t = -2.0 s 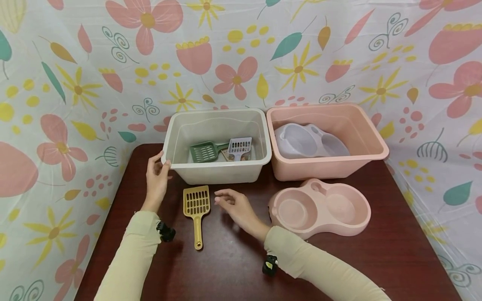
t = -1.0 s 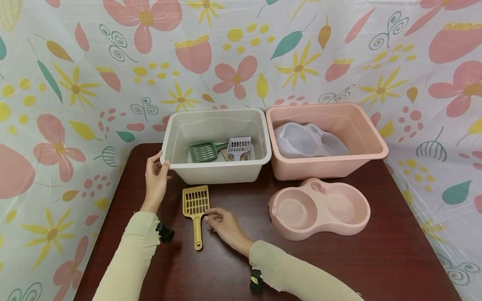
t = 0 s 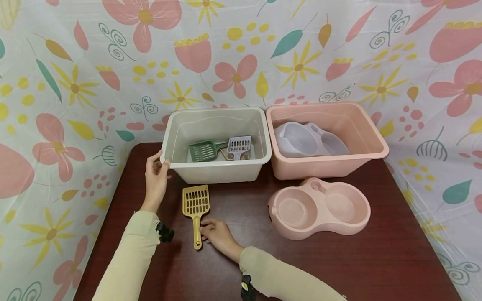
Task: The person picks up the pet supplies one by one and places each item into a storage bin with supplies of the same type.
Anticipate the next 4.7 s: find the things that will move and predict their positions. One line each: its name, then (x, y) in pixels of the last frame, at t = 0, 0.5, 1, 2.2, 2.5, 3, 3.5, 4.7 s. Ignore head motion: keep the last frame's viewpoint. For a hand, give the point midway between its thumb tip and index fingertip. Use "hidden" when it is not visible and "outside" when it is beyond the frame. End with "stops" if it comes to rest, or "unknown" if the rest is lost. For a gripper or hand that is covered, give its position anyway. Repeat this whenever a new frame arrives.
yellow litter scoop: (196, 211) (196, 211) (197, 209) (197, 209) (197, 208) (200, 209) (208, 206) (216, 194)
right hand: (207, 226) (206, 228) (206, 227) (208, 230) (209, 230) (213, 232) (221, 230) (230, 220)

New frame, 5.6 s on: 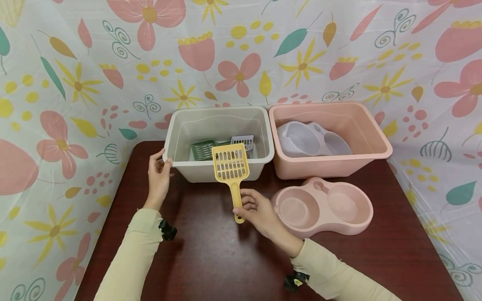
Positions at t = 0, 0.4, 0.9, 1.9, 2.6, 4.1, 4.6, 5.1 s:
yellow litter scoop: (233, 175) (237, 168) (242, 158) (245, 142) (245, 138) (221, 149) stops
right hand: (243, 202) (247, 195) (252, 184) (254, 165) (256, 158) (257, 153) (263, 152) (276, 151)

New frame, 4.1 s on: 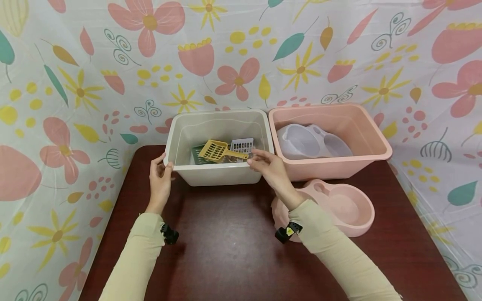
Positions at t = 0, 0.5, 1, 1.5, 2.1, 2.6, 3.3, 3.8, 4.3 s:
right hand: (257, 156) (263, 155) (276, 154) (288, 155) (305, 157) (321, 159) (347, 161) (365, 163) (386, 165)

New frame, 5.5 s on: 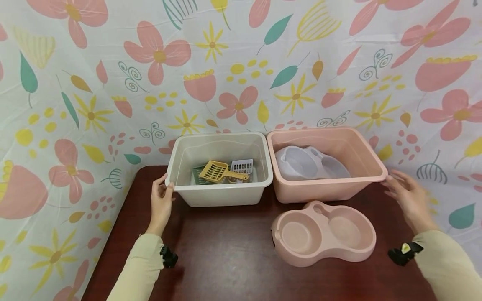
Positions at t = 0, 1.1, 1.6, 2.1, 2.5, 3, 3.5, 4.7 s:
left hand: (176, 179) (176, 184) (194, 201) (223, 209) (245, 218) (263, 225) (275, 228) (285, 227)
right hand: (397, 174) (389, 170) stops

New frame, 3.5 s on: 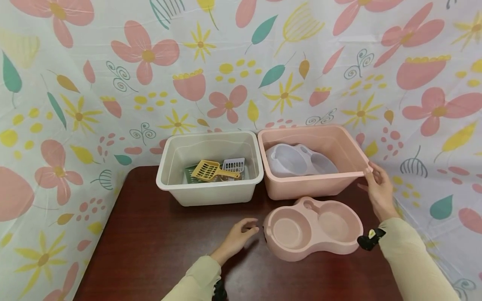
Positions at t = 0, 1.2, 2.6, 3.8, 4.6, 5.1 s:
pink double pet bowl: (313, 228) (313, 228) (306, 226) (287, 230) (281, 223) (281, 215)
left hand: (266, 224) (276, 223) (270, 213) (249, 210) (237, 204) (233, 196)

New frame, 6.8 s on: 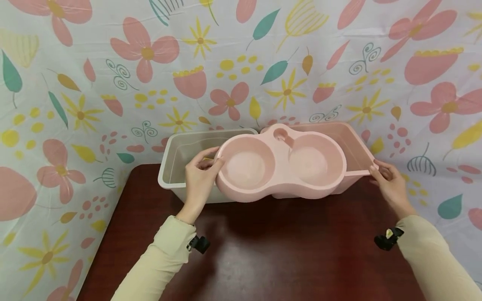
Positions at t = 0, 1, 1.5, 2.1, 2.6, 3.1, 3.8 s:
pink double pet bowl: (280, 163) (290, 145) (298, 143) (305, 149) (308, 154) stops
left hand: (229, 153) (249, 134) (262, 132) (273, 138) (281, 140) (283, 144) (262, 152)

